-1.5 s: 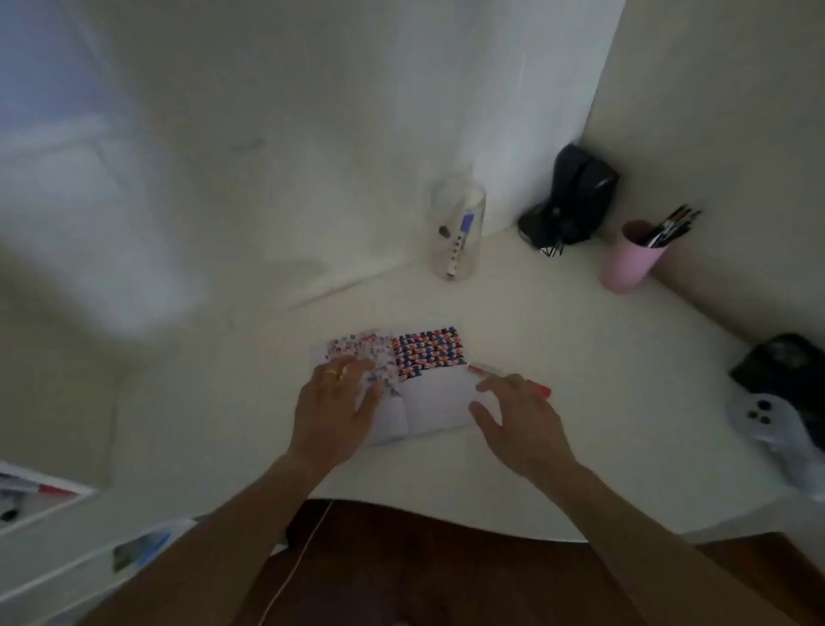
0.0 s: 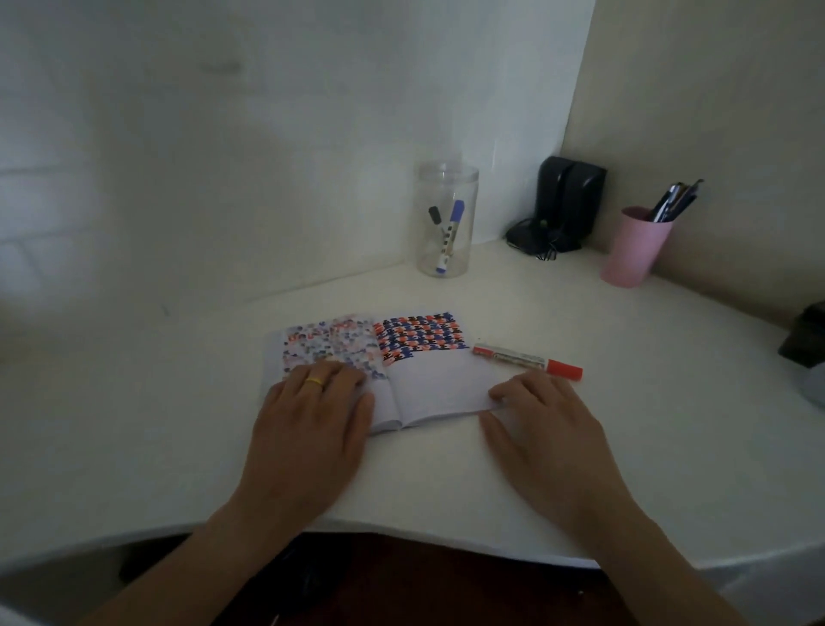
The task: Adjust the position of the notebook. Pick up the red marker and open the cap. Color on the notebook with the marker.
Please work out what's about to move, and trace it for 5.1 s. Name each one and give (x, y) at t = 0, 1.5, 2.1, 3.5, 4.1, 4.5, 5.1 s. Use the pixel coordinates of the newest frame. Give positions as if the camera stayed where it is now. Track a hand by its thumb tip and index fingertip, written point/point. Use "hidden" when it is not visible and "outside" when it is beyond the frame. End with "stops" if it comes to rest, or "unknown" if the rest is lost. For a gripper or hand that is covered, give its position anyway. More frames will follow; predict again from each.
red marker with white barrel: (526, 361) (433, 317) (448, 300) (473, 322) stops
red marker cap: (565, 370) (436, 343) (405, 320) (385, 336) stops
left hand: (359, 399)/(352, 389) (388, 335)/(402, 341) (407, 317)/(396, 320) (385, 331)/(391, 330) stops
right hand: (492, 416)/(496, 402) (415, 310)/(417, 319) (421, 304)/(411, 307) (436, 339)/(432, 338) stops

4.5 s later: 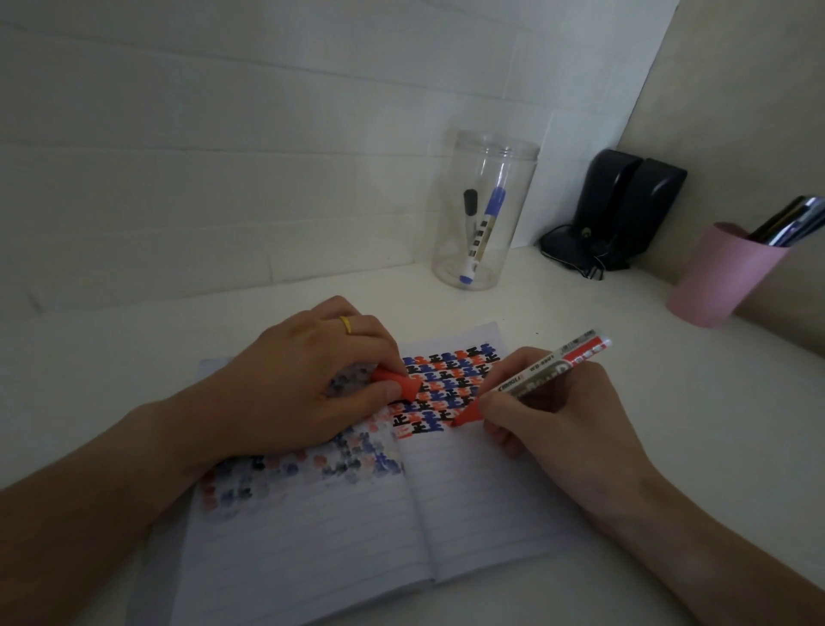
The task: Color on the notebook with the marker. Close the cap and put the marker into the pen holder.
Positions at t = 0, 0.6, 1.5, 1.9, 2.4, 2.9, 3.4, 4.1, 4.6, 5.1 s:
red marker with white barrel: (534, 377) (534, 376) (552, 346) (525, 348) (500, 355) (481, 360) (500, 364) (494, 384) (542, 180) (500, 161)
red marker cap: (398, 385) (397, 383) (398, 385) (394, 351) (396, 344) (411, 347) (426, 353) (503, 323) (601, 134) (522, 110)
left hand: (407, 383)/(411, 376) (408, 381)/(411, 374) (409, 380)/(413, 373) (398, 353)/(401, 343) (401, 349)/(404, 335) (406, 339)/(412, 337) (422, 348)/(427, 333) (385, 323)/(399, 312) (391, 347)/(406, 357) (383, 337)/(398, 349)
right hand: (481, 403)/(478, 400) (479, 402)/(478, 402) (501, 357)/(508, 347) (515, 350)/(510, 343) (506, 360)/(493, 350) (488, 382)/(486, 357) (511, 363)/(484, 364) (493, 379)/(496, 302) (552, 174)/(607, 131) (515, 119)/(523, 105)

